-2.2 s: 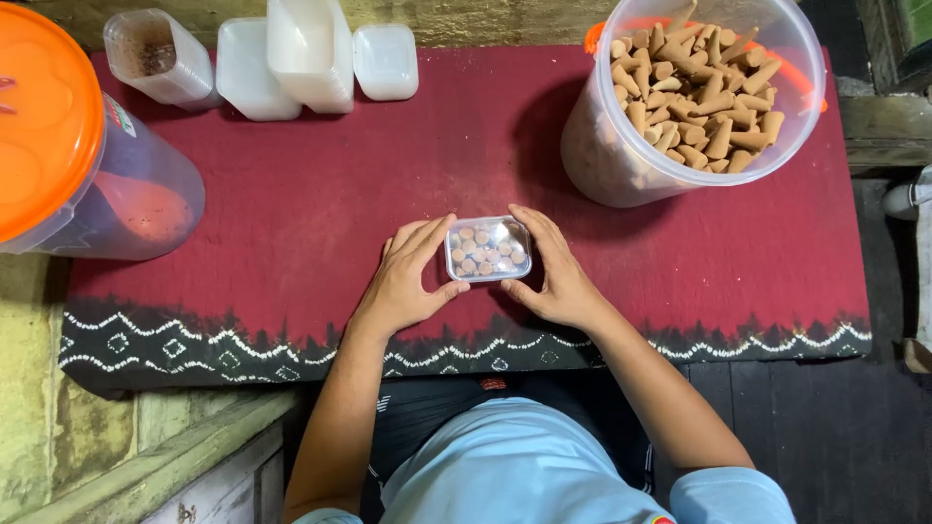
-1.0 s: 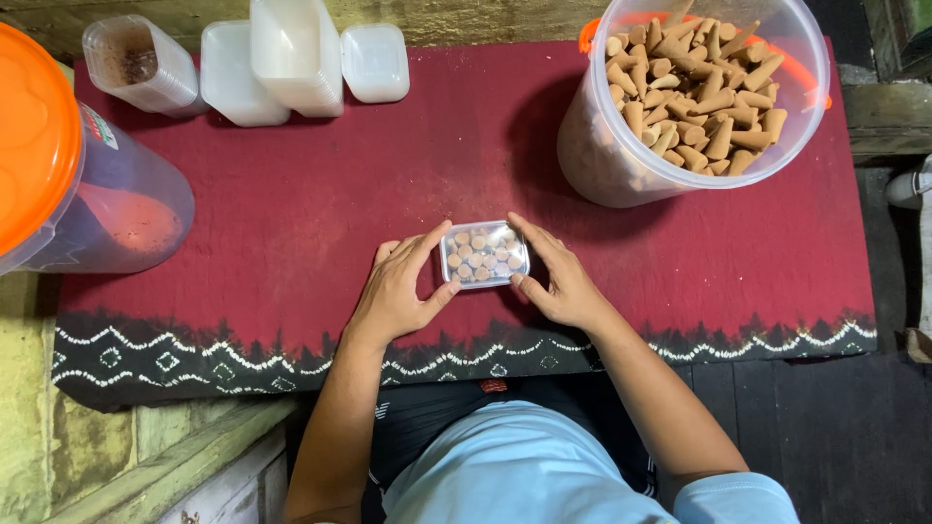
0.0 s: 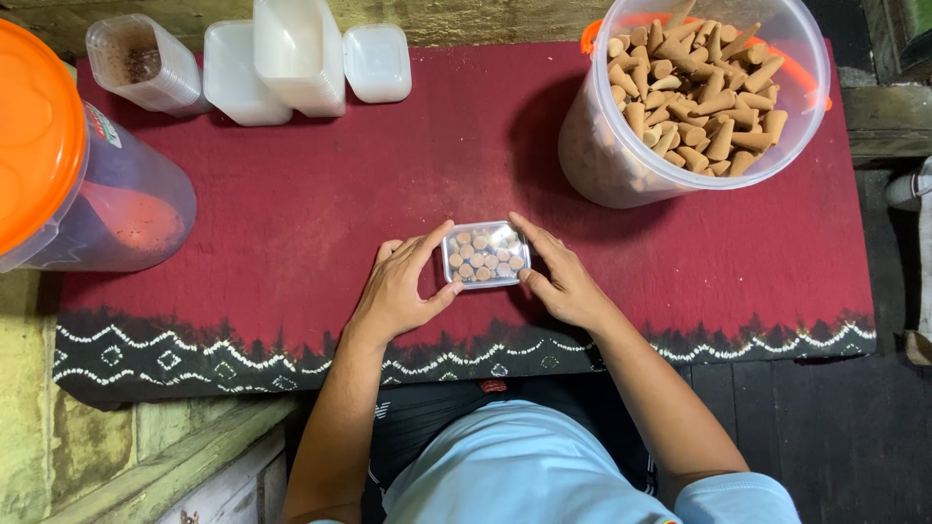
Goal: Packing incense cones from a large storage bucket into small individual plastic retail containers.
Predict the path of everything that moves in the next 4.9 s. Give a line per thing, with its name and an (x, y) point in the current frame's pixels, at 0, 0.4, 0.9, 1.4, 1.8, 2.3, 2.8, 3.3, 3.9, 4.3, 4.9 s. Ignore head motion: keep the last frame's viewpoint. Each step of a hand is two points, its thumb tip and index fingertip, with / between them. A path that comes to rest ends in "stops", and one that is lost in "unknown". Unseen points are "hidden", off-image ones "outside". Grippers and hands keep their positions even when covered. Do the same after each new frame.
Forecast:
small clear plastic container of incense cones: (486, 256) (485, 255) (486, 256) (488, 211) (480, 128) (479, 141) (476, 141) (479, 167) (496, 175) (493, 178) (478, 148)
clear rectangular plastic lid: (486, 255) (485, 254) (486, 254) (488, 209) (480, 124) (479, 138) (476, 136) (479, 167) (495, 180) (493, 184) (477, 136)
left hand: (456, 291)/(451, 223) (457, 290)/(451, 222) (446, 266)/(453, 226) (463, 253)/(446, 167) (491, 164)/(431, 71) (483, 174)/(439, 88) (464, 164)/(433, 86) (440, 148)/(464, 125) (482, 167)/(484, 136) (477, 159)/(480, 146) (443, 140)/(440, 98)
right hand: (523, 273)/(512, 214) (523, 276)/(513, 214) (529, 258)/(515, 222) (519, 218)/(522, 164) (488, 155)/(523, 87) (477, 172)/(510, 97) (504, 164)/(512, 101) (525, 145)/(506, 128) (504, 158)/(510, 133) (502, 162)/(498, 143) (510, 157)/(526, 92)

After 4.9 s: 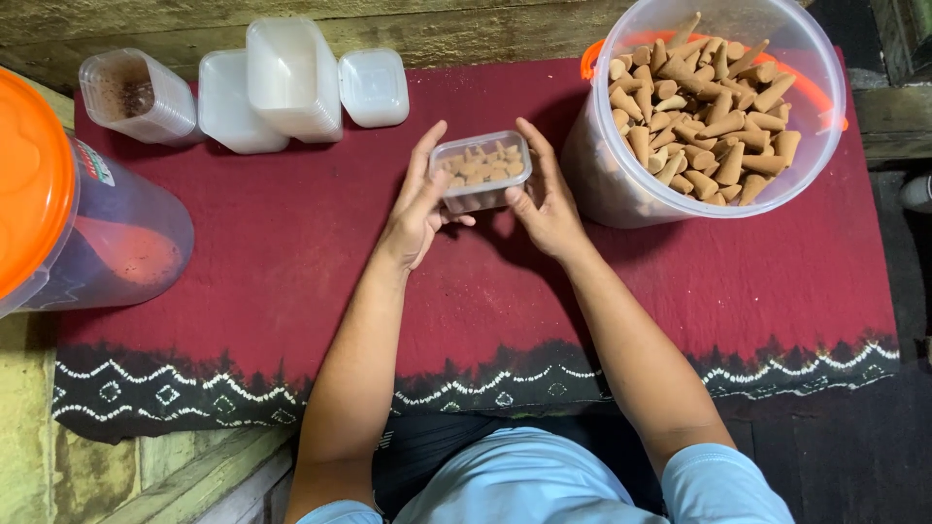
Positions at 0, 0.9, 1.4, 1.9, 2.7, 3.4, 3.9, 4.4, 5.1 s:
small clear plastic container of incense cones: (481, 175) (480, 175) (481, 183) (478, 191) (469, 192) (474, 183) (474, 185) (482, 185) (480, 172)
left hand: (443, 169)/(440, 124) (443, 167)/(457, 150) (429, 162)/(475, 173) (455, 186)/(458, 131) (421, 169)/(466, 138) (452, 181)/(445, 129) (441, 177)/(454, 140) (444, 177)/(449, 134) (486, 232)/(423, 119)
right hand: (513, 184)/(529, 117) (534, 175)/(513, 143) (483, 221)/(501, 161) (482, 212)/(494, 170) (482, 211)/(495, 167) (486, 203)/(509, 159) (488, 203)/(517, 149) (487, 206)/(506, 161) (494, 203)/(509, 151)

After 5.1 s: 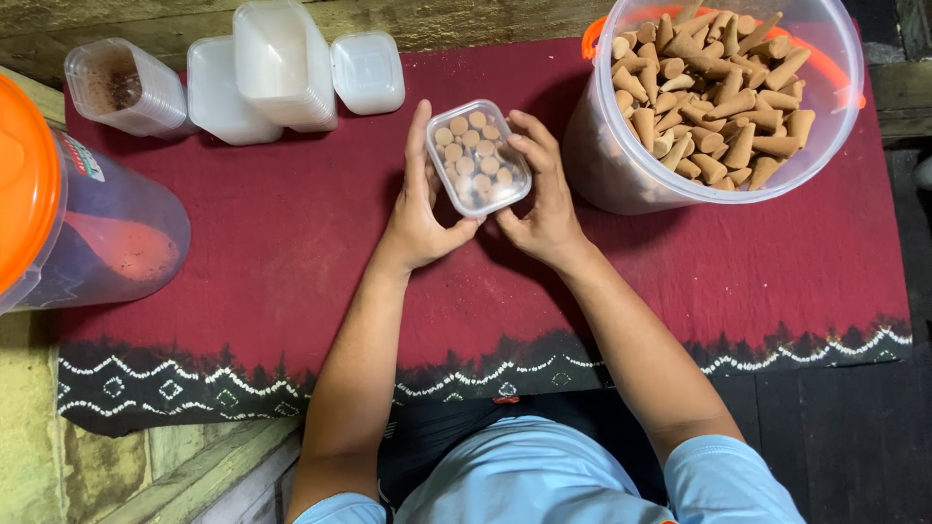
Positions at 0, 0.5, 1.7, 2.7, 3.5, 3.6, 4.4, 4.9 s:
small clear plastic container of incense cones: (478, 159) (483, 171) (496, 252) (497, 258) stops
clear rectangular plastic lid: (478, 157) (483, 168) (497, 246) (499, 253) stops
left hand: (485, 222)/(417, 104) (481, 216)/(429, 130) (471, 295)/(455, 188) (493, 299)/(474, 217) (502, 310)/(477, 208) (509, 312)/(477, 197) (495, 304)/(482, 209) (495, 307)/(490, 213)
right hand: (493, 191)/(507, 136) (485, 184)/(517, 135) (528, 233)/(521, 197) (458, 224)/(473, 213) (518, 224)/(523, 209) (513, 222)/(520, 206) (516, 209)/(517, 205) (512, 212)/(513, 210)

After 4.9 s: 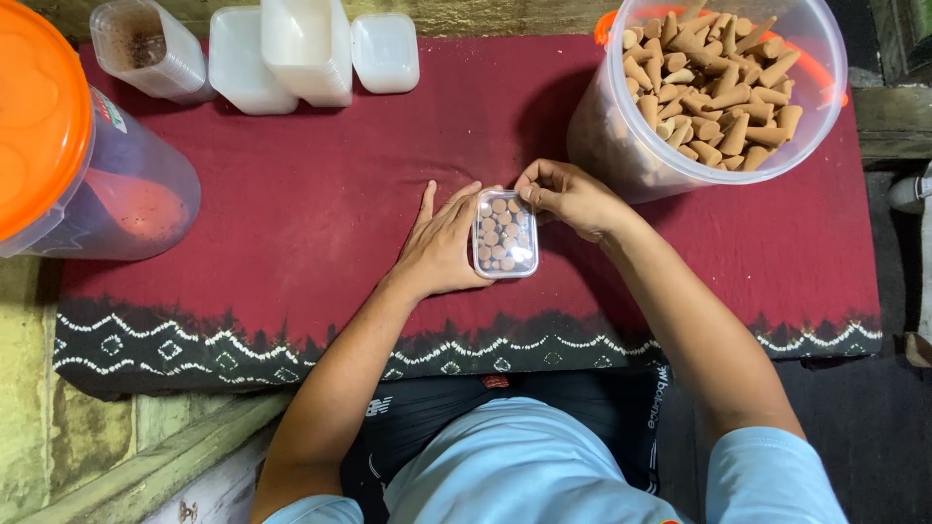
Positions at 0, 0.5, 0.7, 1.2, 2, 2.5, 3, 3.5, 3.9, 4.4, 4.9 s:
small clear plastic container of incense cones: (505, 234) (505, 234) (504, 234) (502, 236) (484, 247) (486, 252) stops
clear rectangular plastic lid: (505, 233) (505, 233) (505, 231) (509, 233) (514, 153) stops
left hand: (495, 282)/(495, 191) (496, 281)/(495, 193) (493, 281)/(494, 192) (495, 284)/(497, 187) (467, 308)/(472, 203) (472, 276)/(500, 213) (479, 268)/(498, 208) (489, 272)/(495, 206) (484, 263)/(486, 209) (483, 285)/(475, 284) (479, 293)/(489, 278)
right hand: (516, 192)/(516, 191) (507, 201)/(511, 184) (510, 193)/(515, 192) (523, 223)/(529, 212) (553, 218)/(535, 181) (515, 291)/(493, 286) (513, 297)/(487, 290) (520, 307)/(495, 293) (614, 353)/(592, 347) (626, 285)/(596, 297) (512, 302)/(501, 288)

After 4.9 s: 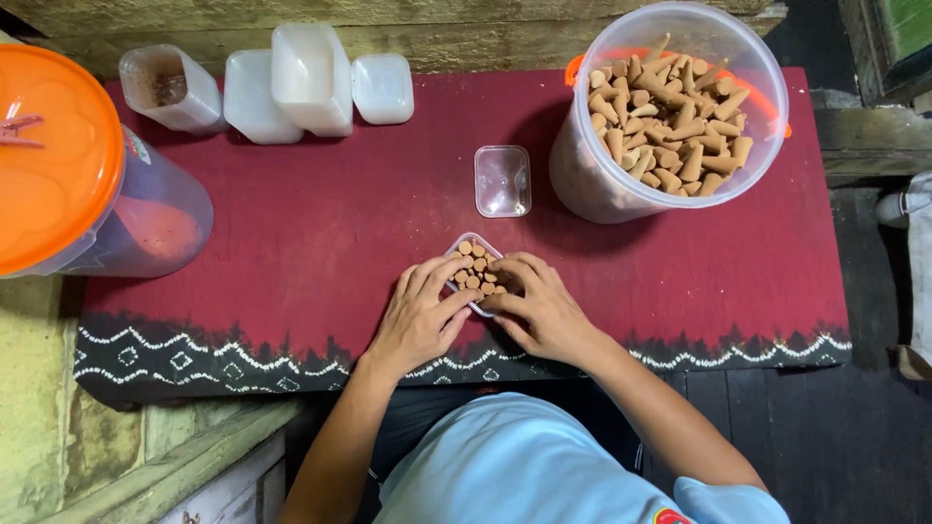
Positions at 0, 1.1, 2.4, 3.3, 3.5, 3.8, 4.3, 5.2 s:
left hand: (467, 309)/(476, 295) (470, 286)/(486, 279) (467, 294)/(488, 278) (460, 291)/(458, 251) (466, 289)/(467, 264) (455, 286)/(452, 264) (457, 286)/(456, 267) (459, 305)/(462, 230)
right hand: (497, 318)/(487, 305) (500, 296)/(503, 271) (507, 267)/(508, 259) (510, 270)/(503, 253) (501, 276)/(494, 260) (495, 276)/(482, 257) (502, 276)/(486, 260) (514, 215)/(513, 217)

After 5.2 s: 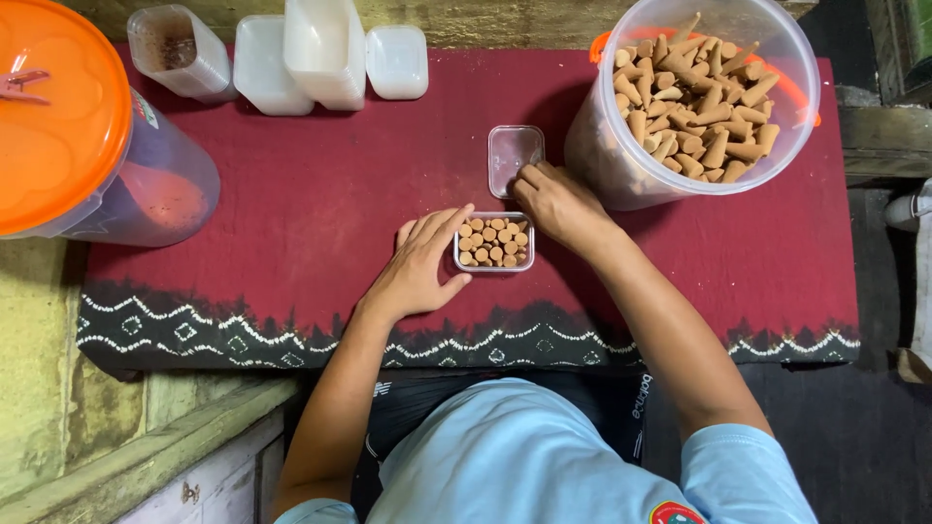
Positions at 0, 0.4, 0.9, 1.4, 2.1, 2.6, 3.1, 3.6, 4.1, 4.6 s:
small clear plastic container of incense cones: (494, 242) (495, 237) (495, 239) (495, 239) (494, 233) (495, 233) (488, 235) (493, 235) (495, 237) (513, 230)
clear rectangular plastic lid: (515, 162) (517, 157) (508, 194) (498, 233) (494, 232) (494, 232) (488, 234) (493, 234) (495, 236) (513, 229)
left hand: (465, 286)/(472, 209) (456, 256)/(464, 208) (451, 211)/(455, 173) (461, 241)/(464, 204) (451, 242)/(467, 205) (461, 245)/(469, 204) (483, 260)/(470, 200) (485, 270)/(474, 207) (477, 276)/(456, 204) (440, 270)/(427, 218)
right hand: (524, 198)/(523, 199) (532, 198)/(543, 194) (558, 205)/(555, 206) (536, 235)/(531, 199) (528, 218)/(510, 199) (528, 218)/(509, 194) (493, 255)/(486, 206) (495, 280)/(495, 206) (501, 271)/(508, 203) (530, 260)/(535, 197)

